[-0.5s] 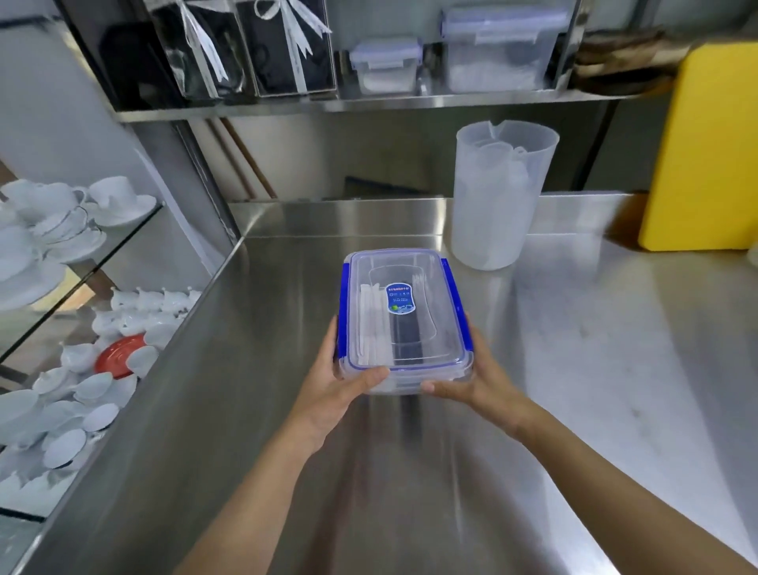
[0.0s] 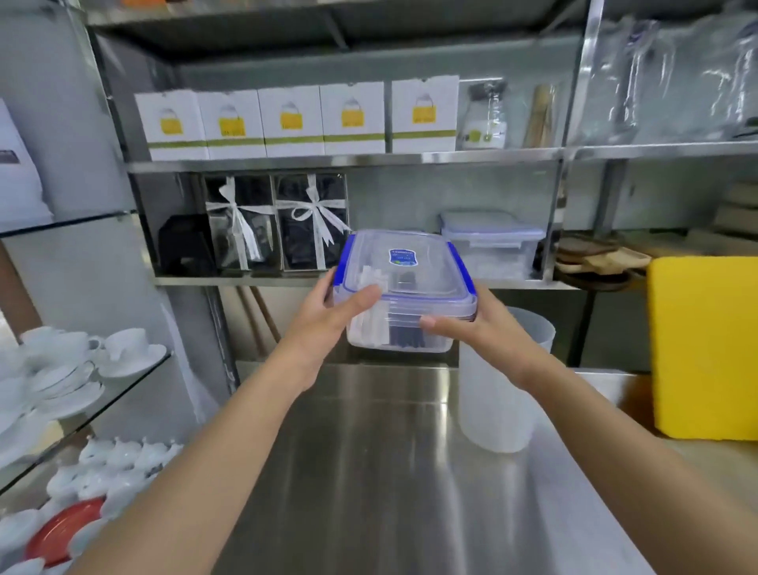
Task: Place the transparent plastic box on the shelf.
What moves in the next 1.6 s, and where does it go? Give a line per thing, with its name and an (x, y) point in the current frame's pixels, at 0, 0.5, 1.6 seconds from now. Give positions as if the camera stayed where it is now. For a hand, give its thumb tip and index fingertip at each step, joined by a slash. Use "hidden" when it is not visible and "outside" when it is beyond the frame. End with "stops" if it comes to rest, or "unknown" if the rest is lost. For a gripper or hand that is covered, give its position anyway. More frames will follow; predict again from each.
transparent plastic box with blue lid clips: (403, 288) (389, 219) (393, 219)
left hand: (382, 293)/(367, 270) (374, 201)/(361, 210) (386, 200)/(378, 211)
right hand: (417, 319)/(434, 272) (397, 219)/(404, 205) (397, 213)/(418, 212)

